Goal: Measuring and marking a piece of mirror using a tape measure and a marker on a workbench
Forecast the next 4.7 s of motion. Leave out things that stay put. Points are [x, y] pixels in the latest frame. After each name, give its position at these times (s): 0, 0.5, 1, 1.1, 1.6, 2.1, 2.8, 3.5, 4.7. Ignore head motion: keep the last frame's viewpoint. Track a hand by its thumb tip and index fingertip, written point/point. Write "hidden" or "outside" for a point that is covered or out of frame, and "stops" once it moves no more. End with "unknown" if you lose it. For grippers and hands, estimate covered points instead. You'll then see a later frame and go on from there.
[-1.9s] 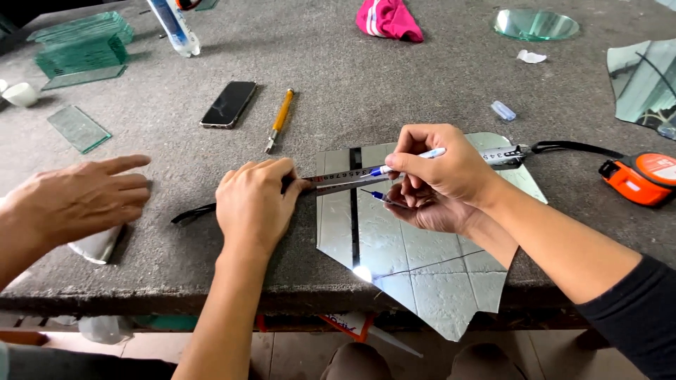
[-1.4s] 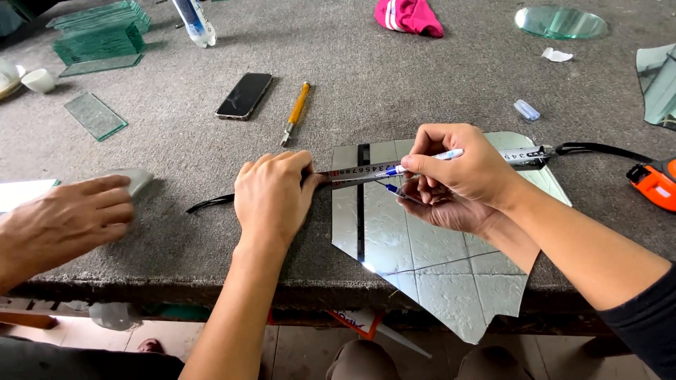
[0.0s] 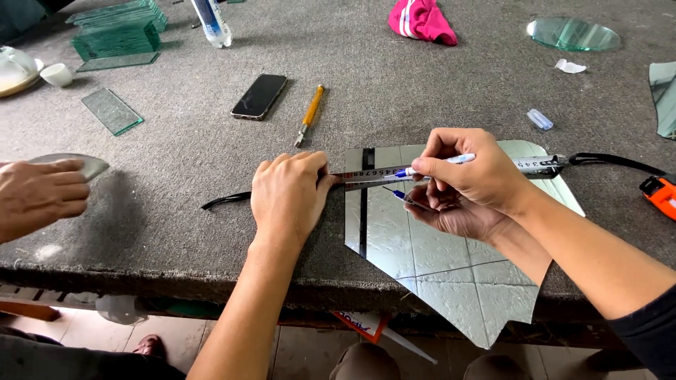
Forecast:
white marker with blue tip: [431, 167] [427, 170] [426, 169] [426, 170] [420, 167] [420, 170] [420, 171] [417, 165] [412, 171]
right hand: [412, 166]/[419, 171] [409, 174]/[414, 177] [409, 174]/[415, 177] [408, 174]/[415, 178] [401, 172]/[407, 172] [397, 172]/[406, 175] [399, 176]/[409, 178] [399, 168]/[409, 174] [389, 176]/[397, 178]

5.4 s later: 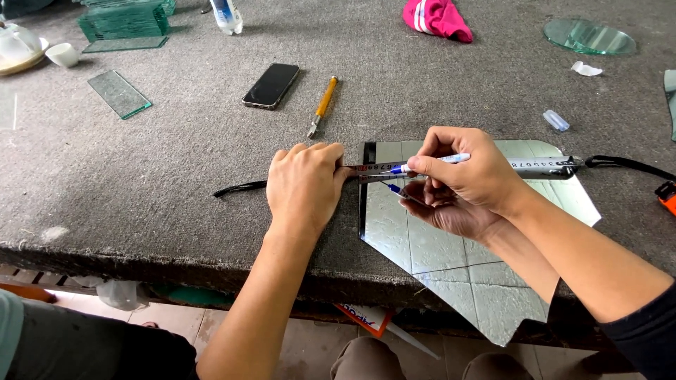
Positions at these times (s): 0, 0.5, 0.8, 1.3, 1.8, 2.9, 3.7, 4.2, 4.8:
white marker with blue tip: [426, 165] [420, 166] [421, 166] [421, 166] [417, 165] [413, 167] [554, 123] [561, 161] [575, 163]
extended tape measure with black strap: [389, 166] [388, 166] [389, 166] [388, 166] [386, 166] [386, 166] [408, 170] stops
right hand: [407, 166]/[415, 169] [401, 165]/[410, 167] [401, 171]/[410, 172] [400, 169]/[408, 170] [395, 168]/[402, 170] [386, 174]/[392, 173] [538, 115]/[550, 128] [547, 154]/[555, 170] [563, 157]/[572, 174]

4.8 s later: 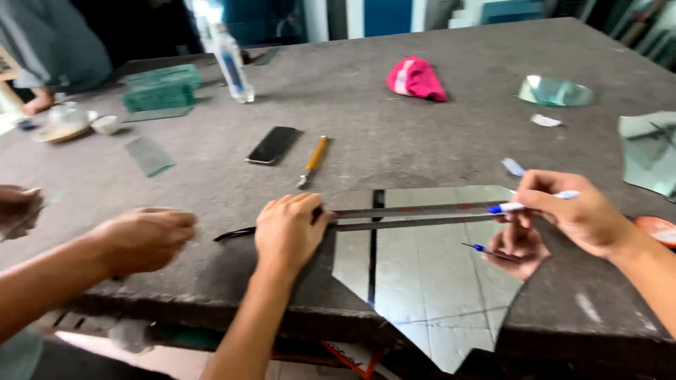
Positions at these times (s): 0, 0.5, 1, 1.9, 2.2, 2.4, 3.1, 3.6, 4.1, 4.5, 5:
white marker with blue tip: [526, 203] [527, 206] [521, 206] [518, 209] [513, 209] [511, 209] [517, 209] [513, 209] [519, 209] [515, 208] [512, 212]
right hand: [516, 197]/[526, 212] [512, 200]/[519, 208] [500, 202]/[511, 211] [502, 208]/[517, 219] [495, 201]/[512, 217] [496, 202]/[516, 218] [517, 207]/[521, 222] [516, 199]/[532, 226] [517, 204]/[533, 228] [501, 204]/[513, 217] [498, 214]/[502, 215]

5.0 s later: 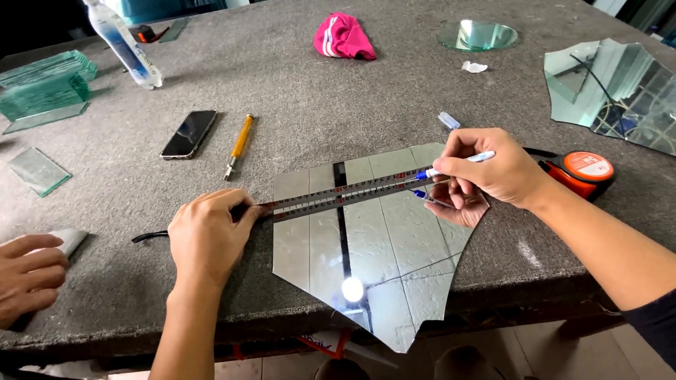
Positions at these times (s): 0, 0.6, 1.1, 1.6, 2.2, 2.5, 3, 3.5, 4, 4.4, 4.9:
white marker with blue tip: [449, 167] [447, 169] [446, 169] [447, 169] [453, 167] [452, 167] [458, 164] [459, 165] [459, 164] [467, 161] [466, 159]
right hand: [436, 171]/[440, 172] [434, 174]/[437, 173] [433, 172]/[436, 171] [432, 176]/[437, 175] [437, 171]/[443, 173] [438, 171]/[443, 173] [446, 163]/[452, 168] [446, 165]/[451, 168] [440, 159]/[462, 168] [447, 158]/[472, 167] [446, 157]/[467, 166]

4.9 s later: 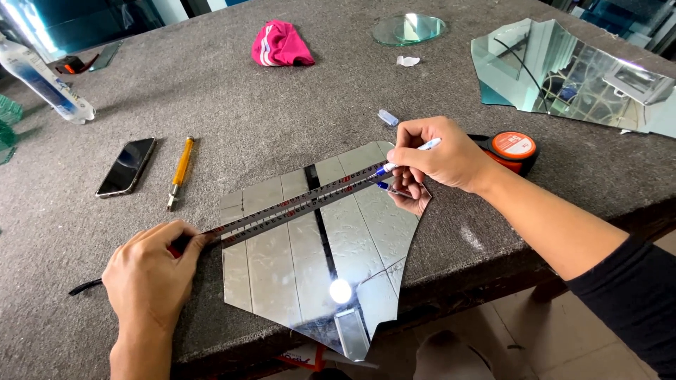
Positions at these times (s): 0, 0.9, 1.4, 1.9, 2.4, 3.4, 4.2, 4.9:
white marker with blue tip: [406, 157] [410, 156] [407, 158] [411, 156] [423, 152] stops
right hand: [387, 158]/[408, 164] [394, 153]/[413, 159] [392, 154]/[409, 160] [393, 153]/[412, 160] [407, 152]/[426, 154] stops

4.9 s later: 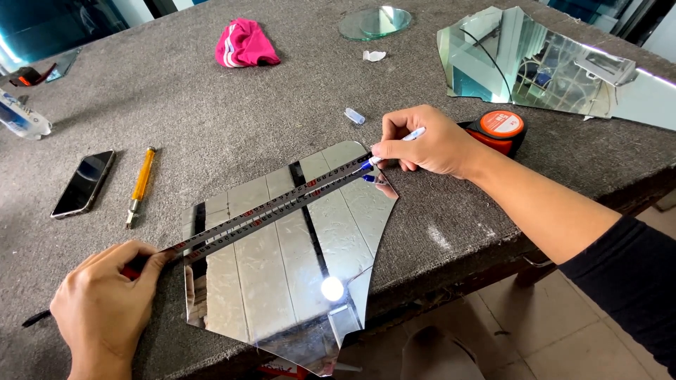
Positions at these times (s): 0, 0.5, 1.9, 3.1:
white marker with blue tip: [390, 152] [397, 146] [401, 144] [406, 144]
right hand: [372, 150]/[392, 153] [380, 145]/[400, 150] [382, 144]/[403, 148] [388, 141]/[408, 145]

